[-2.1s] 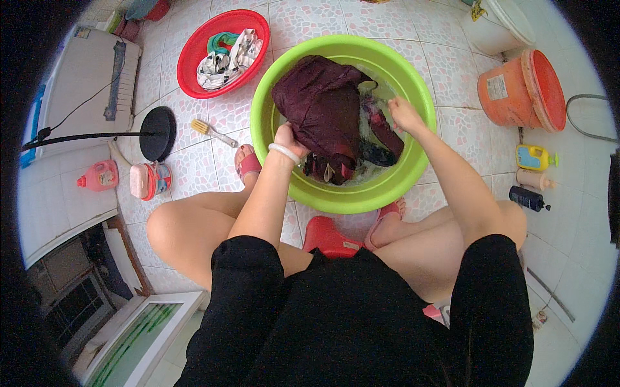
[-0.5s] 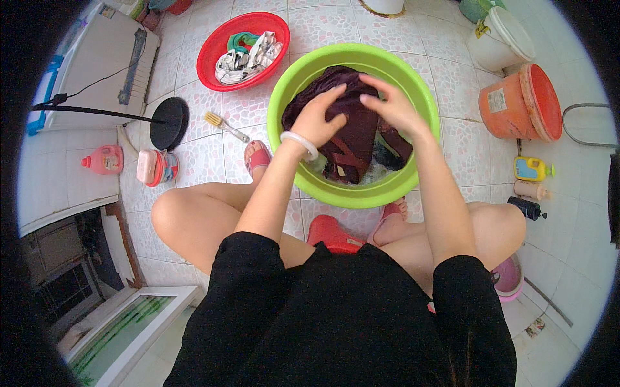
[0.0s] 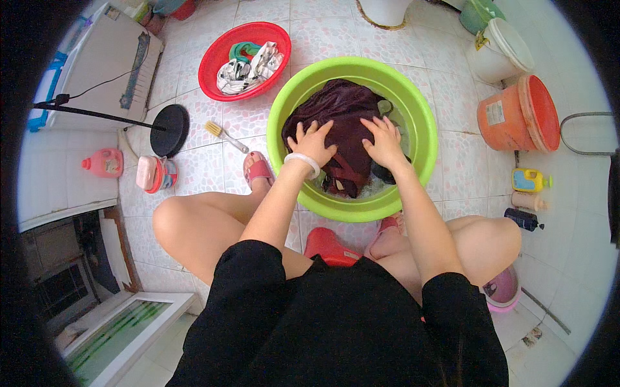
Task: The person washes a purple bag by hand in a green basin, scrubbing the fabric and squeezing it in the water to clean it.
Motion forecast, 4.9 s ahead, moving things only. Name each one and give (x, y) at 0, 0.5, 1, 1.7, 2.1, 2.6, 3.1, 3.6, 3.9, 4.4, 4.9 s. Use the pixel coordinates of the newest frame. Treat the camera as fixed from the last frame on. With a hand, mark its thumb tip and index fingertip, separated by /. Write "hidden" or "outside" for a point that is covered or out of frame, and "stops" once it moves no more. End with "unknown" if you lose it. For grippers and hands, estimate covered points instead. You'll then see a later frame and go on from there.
purple bag: (341, 131) (342, 127) (336, 148) stops
red plastic basin: (245, 61) (245, 61) (245, 61) (235, 72) (242, 88) (239, 114) (235, 109) (230, 109) (232, 123) stops
green and blue towel: (244, 51) (244, 51) (244, 51) (244, 51) (244, 51) (244, 51) (240, 99) (234, 99) (213, 91) (227, 62) (214, 54)
left hand: (331, 151)/(331, 122) (324, 144)/(326, 120) (255, 119)/(248, 100) (234, 111)/(234, 98) (243, 133)/(244, 120) (247, 146)/(248, 146) (223, 104)/(212, 102) (218, 92)/(213, 93) (181, 85)/(184, 78) (133, 87)/(143, 80) (175, 110)/(177, 122)
right hand: (364, 143)/(362, 122) (372, 135)/(367, 119) (280, 105)/(275, 88) (243, 108)/(239, 94) (249, 122)/(255, 117) (254, 143)/(259, 140) (237, 131)/(242, 126) (235, 130)/(237, 121) (204, 100)/(221, 79) (238, 7)/(225, 17) (116, 17)/(111, 33)

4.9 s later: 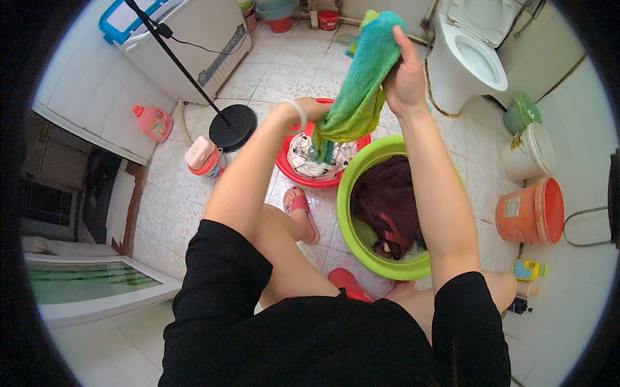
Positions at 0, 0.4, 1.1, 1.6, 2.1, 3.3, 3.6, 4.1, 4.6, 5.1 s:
green and blue towel: (362, 85) (321, 72) (324, 61) (353, 74) (342, 88) (334, 140) stops
left hand: (335, 109)/(320, 118) (284, 44)/(311, 45) (262, 27)/(284, 17) (320, 49)/(356, 51) (323, 56)/(334, 50) (319, 50)/(356, 69) (346, 41)/(382, 66) (434, 96)/(429, 19) (425, 154)/(443, 113) (427, 148)/(441, 123)
right hand: (404, 33)/(378, 30) (341, 41)/(303, 45) (338, 55)/(327, 61) (342, 47)/(338, 52) (319, 48)/(328, 55) (356, 112)/(349, 106) (376, 119)/(368, 114) (439, 180)/(432, 178) (447, 199)/(443, 195) (445, 204)/(440, 199)

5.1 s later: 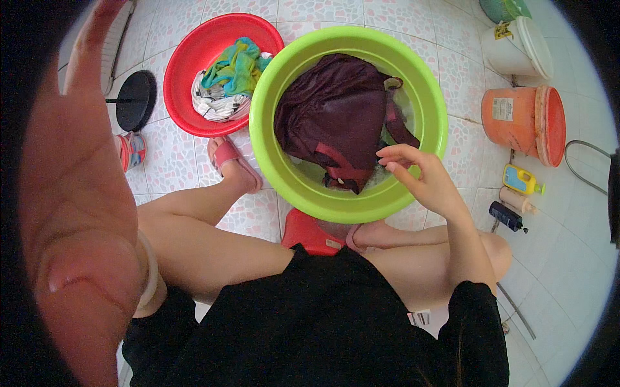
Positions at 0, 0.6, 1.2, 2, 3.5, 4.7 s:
purple bag: (335, 116) (335, 116) (336, 114) (354, 139) (274, 149) (345, 137)
red plastic basin: (223, 74) (223, 74) (223, 74) (223, 74) (219, 60) (213, 45)
right hand: (392, 166)/(382, 156) (378, 150)/(373, 140) (365, 93)/(363, 62) (389, 150)/(384, 126) (182, 140)/(191, 130) (316, 235)/(299, 211)

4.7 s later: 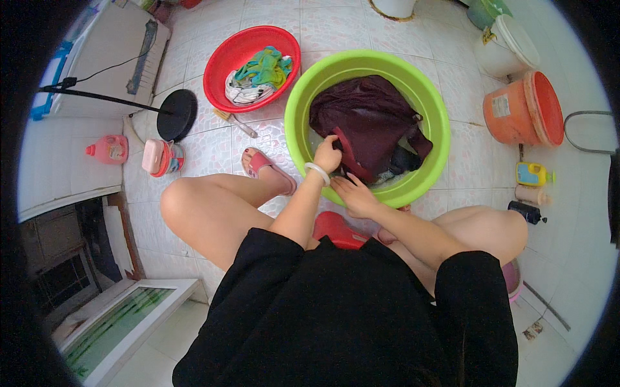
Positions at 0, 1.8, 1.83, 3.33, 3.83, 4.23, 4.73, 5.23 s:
purple bag: (366, 122) (367, 93) (367, 94) (370, 117) (368, 127) (369, 128) (367, 127) (368, 138)
left hand: (336, 150)/(334, 135) (366, 96)/(353, 79) (366, 95)/(352, 80) (348, 145)/(351, 134) (355, 152)/(343, 140) (354, 148)/(344, 140) (342, 142)/(310, 138) (371, 158)/(358, 143)
right hand: (347, 204)/(332, 180) (372, 91)/(378, 76) (372, 91)/(378, 77) (376, 152)/(381, 139) (383, 146)/(396, 137) (387, 141)/(398, 135) (398, 132)/(407, 131) (383, 106)/(400, 101)

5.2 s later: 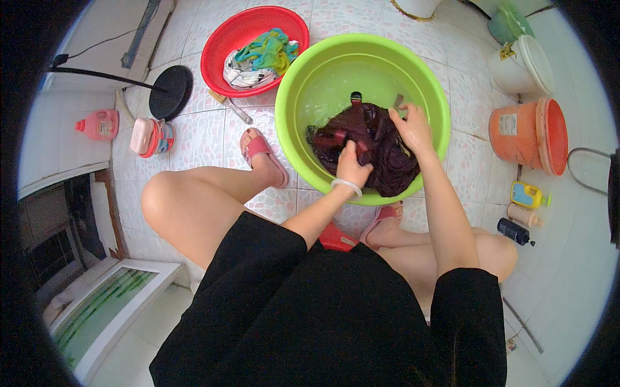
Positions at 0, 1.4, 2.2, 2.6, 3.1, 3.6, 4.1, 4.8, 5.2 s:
purple bag: (368, 145) (355, 139) (355, 122) (357, 120) (364, 125) (363, 129) (367, 127) (367, 121) (362, 118)
left hand: (369, 166)/(357, 148) (362, 122)/(353, 120) (367, 117)/(353, 111) (391, 133)/(370, 111) (386, 130)/(376, 113) (379, 134)/(377, 118) (393, 142)/(407, 135) (351, 118)/(362, 101) (312, 125)/(315, 122)
right hand: (389, 112)/(408, 107) (391, 112)/(385, 106) (386, 115)/(397, 107) (406, 131)/(407, 132) (415, 139)/(411, 136) (414, 144)/(423, 139) (412, 141)/(421, 126) (407, 125)/(412, 124) (400, 131)/(420, 126)

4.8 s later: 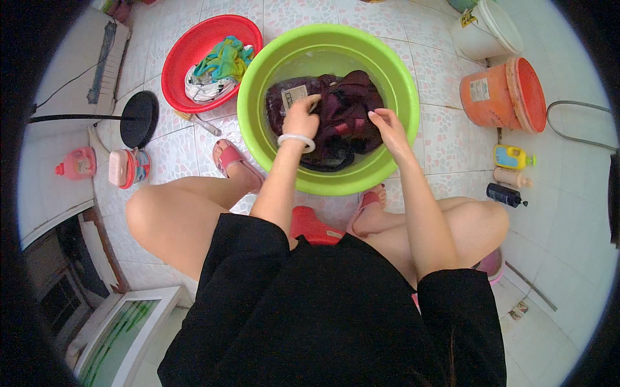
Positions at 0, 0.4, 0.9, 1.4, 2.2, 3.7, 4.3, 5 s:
purple bag: (327, 116) (324, 113) (333, 106) (335, 100) (332, 109) (324, 134) (328, 122) (331, 116)
left hand: (311, 116)/(319, 97) (273, 130)/(276, 126) (334, 127)/(335, 117) (319, 100)/(336, 113) (311, 106)/(304, 98) (308, 118)/(310, 99) (329, 126)/(316, 122) (347, 113)/(343, 107)
right hand: (369, 114)/(376, 111) (366, 120)/(387, 111) (379, 108)/(379, 101) (358, 129)/(352, 118) (329, 174)/(316, 164) (339, 129)/(343, 113) (360, 104)/(362, 89) (374, 118)/(377, 119)

